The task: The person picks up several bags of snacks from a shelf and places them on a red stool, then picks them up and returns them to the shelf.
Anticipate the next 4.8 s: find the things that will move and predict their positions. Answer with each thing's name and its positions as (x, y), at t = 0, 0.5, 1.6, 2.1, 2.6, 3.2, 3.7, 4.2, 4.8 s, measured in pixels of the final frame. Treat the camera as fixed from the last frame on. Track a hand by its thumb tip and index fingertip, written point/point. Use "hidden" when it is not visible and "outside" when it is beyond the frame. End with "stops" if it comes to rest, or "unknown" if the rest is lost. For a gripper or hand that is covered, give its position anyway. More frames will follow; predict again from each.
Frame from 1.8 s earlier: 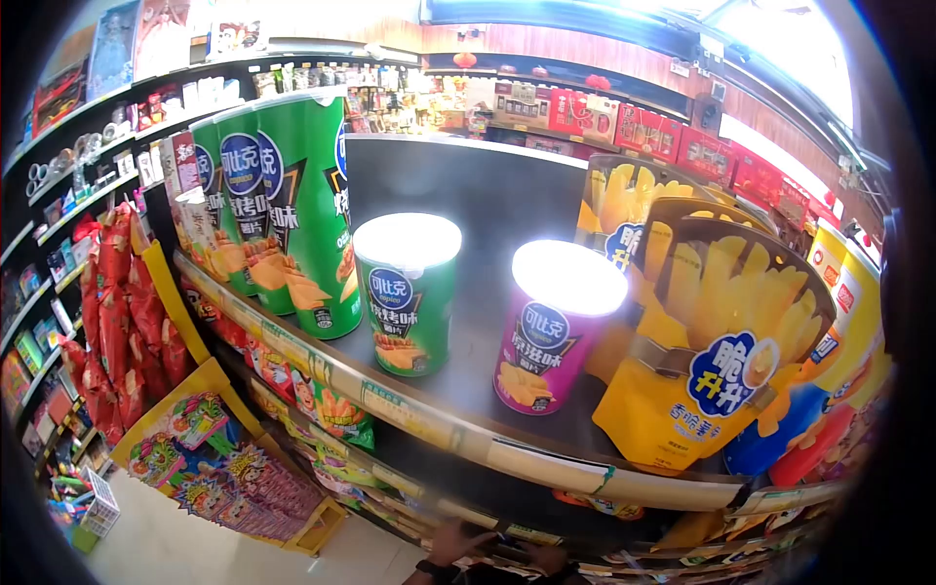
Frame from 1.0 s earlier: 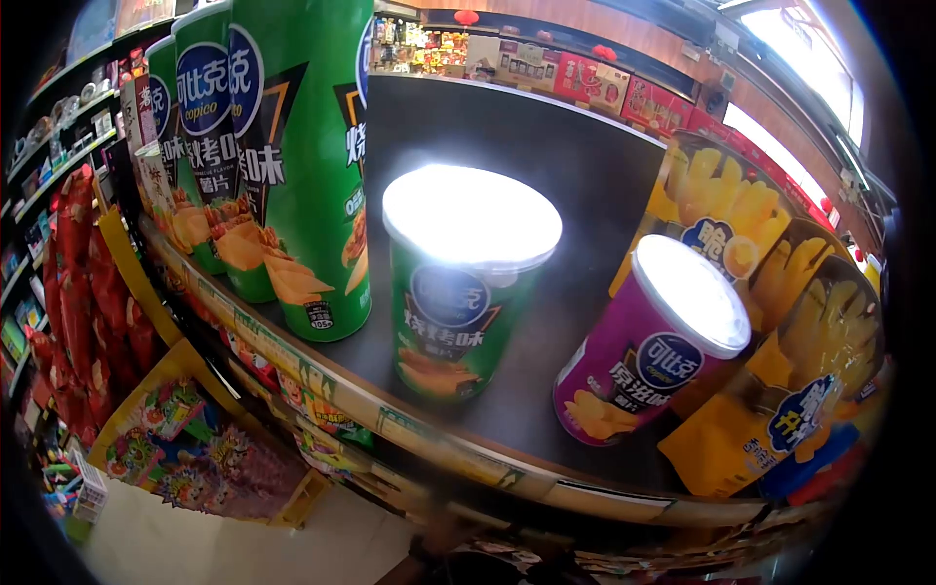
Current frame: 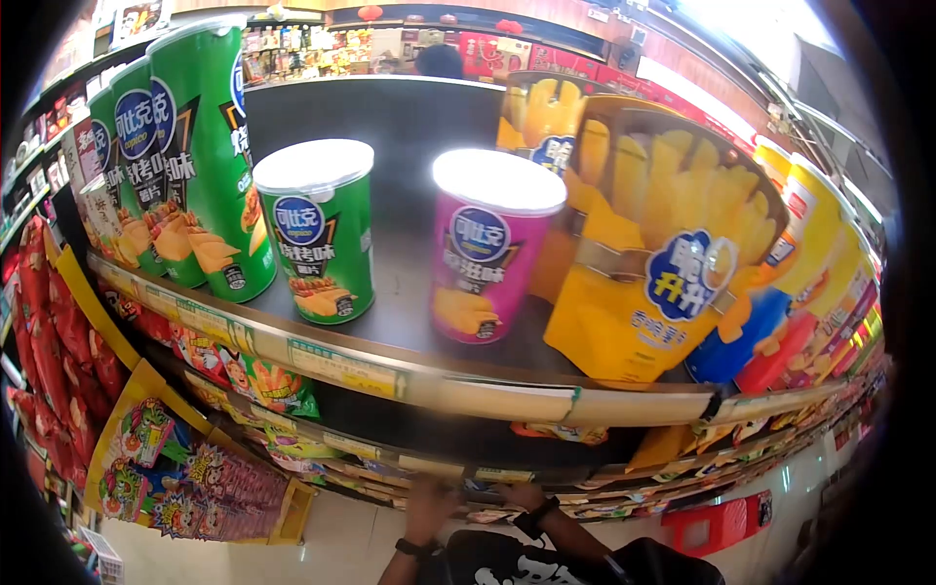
left hand: (458, 494)/(445, 481) (472, 514)/(465, 506) outside outside outside outside (774, 540)/(768, 543) (739, 512)/(735, 518) (801, 508)/(798, 508)
right hand: (491, 487)/(491, 480) (527, 520)/(545, 489) outside outside unknown

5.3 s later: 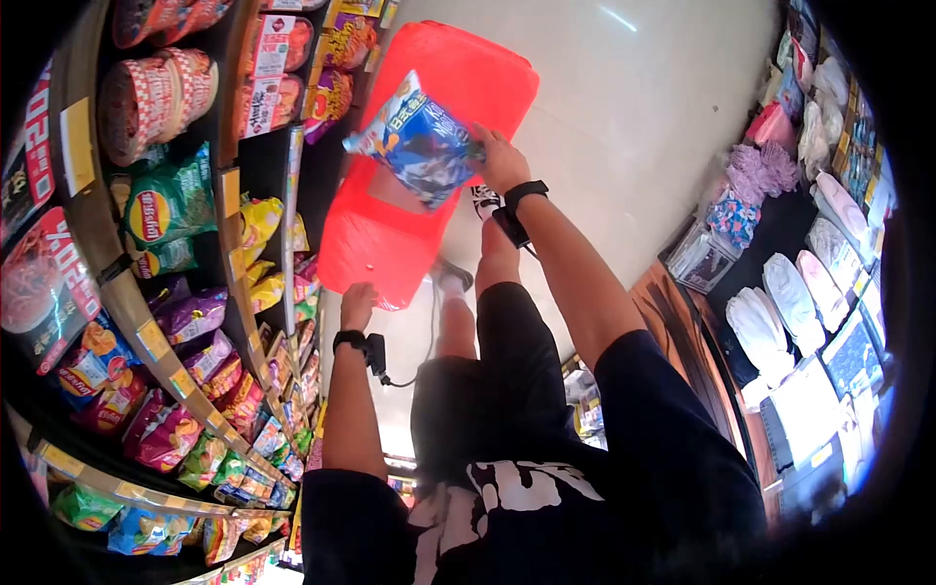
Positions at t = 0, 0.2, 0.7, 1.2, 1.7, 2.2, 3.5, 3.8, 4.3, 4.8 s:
blue snack bag: (418, 143) (432, 145) (463, 157) (443, 285) (420, 373) (414, 407) (342, 496) (319, 500) (344, 502) (327, 501)
left hand: (369, 285)/(372, 284) (400, 268)/(399, 265) (450, 204)/(451, 215) (428, 331)/(416, 317) (425, 418)/(424, 411) (429, 433)/(430, 421) (367, 526)/(360, 518) (340, 534)/(332, 525) (354, 527)/(355, 521) (344, 524)/(342, 517)
right hand: (469, 163)/(477, 126) (485, 169)/(485, 147) (493, 205)/(494, 203) (466, 326)/(483, 324) (438, 395)/(445, 385) (424, 439)/(423, 426) (341, 514)/(337, 503) (322, 514)/(316, 504) (346, 516)/(342, 507) (329, 512)/(325, 508)

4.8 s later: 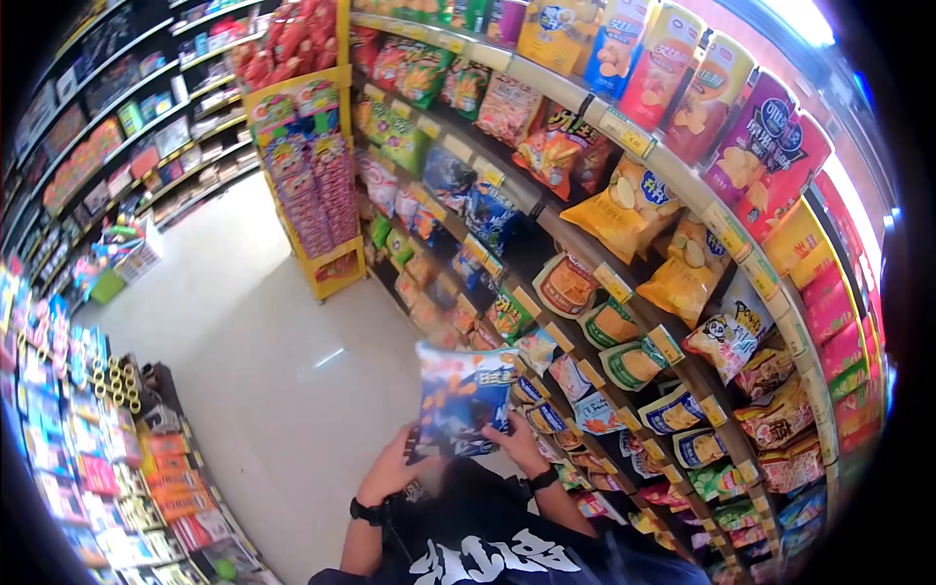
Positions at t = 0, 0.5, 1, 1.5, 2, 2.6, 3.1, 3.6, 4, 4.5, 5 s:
blue snack bag: (462, 401) (527, 256) (531, 229) hidden hidden hidden hidden hidden hidden hidden hidden
left hand: (439, 458)/(419, 423) (464, 316)/(458, 292) (488, 252)/(485, 237) (496, 226)/(491, 237) (471, 202)/(466, 212) (454, 169)/(452, 166) (456, 170)/(456, 164) (459, 169)/(462, 164) (461, 166)/(462, 160) (393, 84)/(396, 92) (406, 12)/outside
right hand: (482, 428)/(486, 416) (521, 305)/(523, 309) (519, 268)/(534, 265) (517, 269)/(523, 268) (522, 294)/(528, 292) (521, 279)/(534, 278) (497, 241)/(529, 249) (479, 210)/(486, 213) (482, 193)/(488, 201) (482, 134)/(483, 145) (437, 43)/outside

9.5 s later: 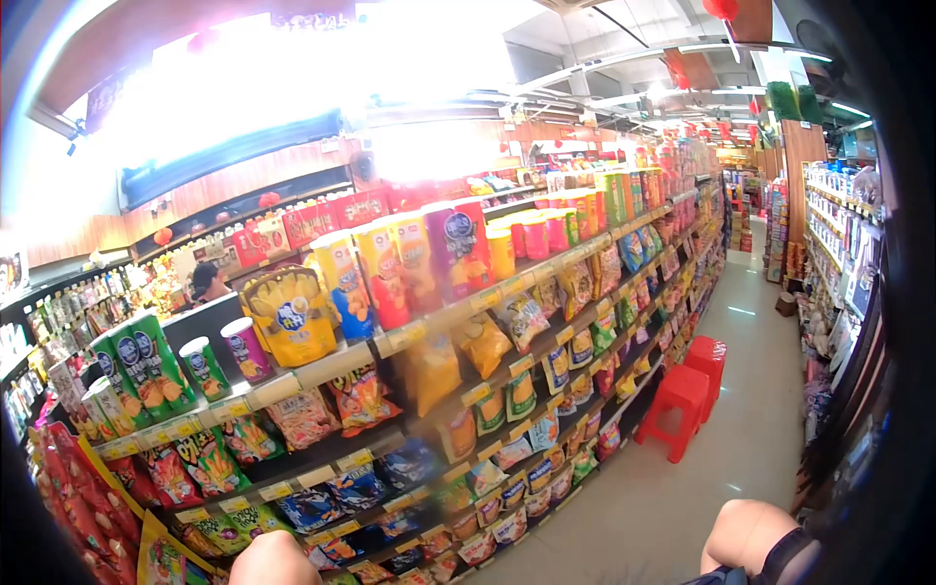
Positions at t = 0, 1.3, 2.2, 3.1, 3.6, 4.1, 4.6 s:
left hand: outside (589, 309)/(609, 289) (683, 364)/(683, 362) (651, 325)/(649, 323) (610, 285)/(602, 281) (608, 289)/(598, 285) (607, 308)/(595, 301)

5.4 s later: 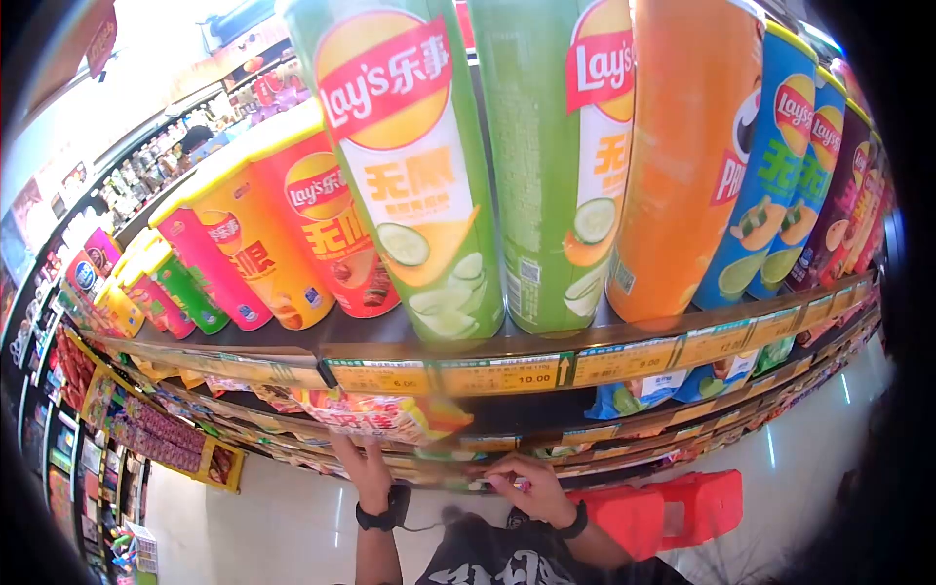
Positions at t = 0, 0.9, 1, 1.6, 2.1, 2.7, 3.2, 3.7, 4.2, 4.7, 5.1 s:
red and yellow striped prawn cracker bag: (380, 415) (384, 416) (384, 419) (384, 431) (458, 458) (464, 528) outside outside hidden hidden hidden
left hand: (367, 436)/(349, 419) (371, 430)/(348, 409) (367, 434)/(346, 414) (369, 462)/(359, 442) (420, 501)/(401, 476) (421, 558)/(403, 532) outside outside unknown
right hand: (495, 481)/(491, 474) (453, 501)/(450, 441) (453, 505)/(450, 443) (470, 509)/(467, 461) (491, 503)/(501, 463) (482, 576)/(487, 521) outside outside unknown

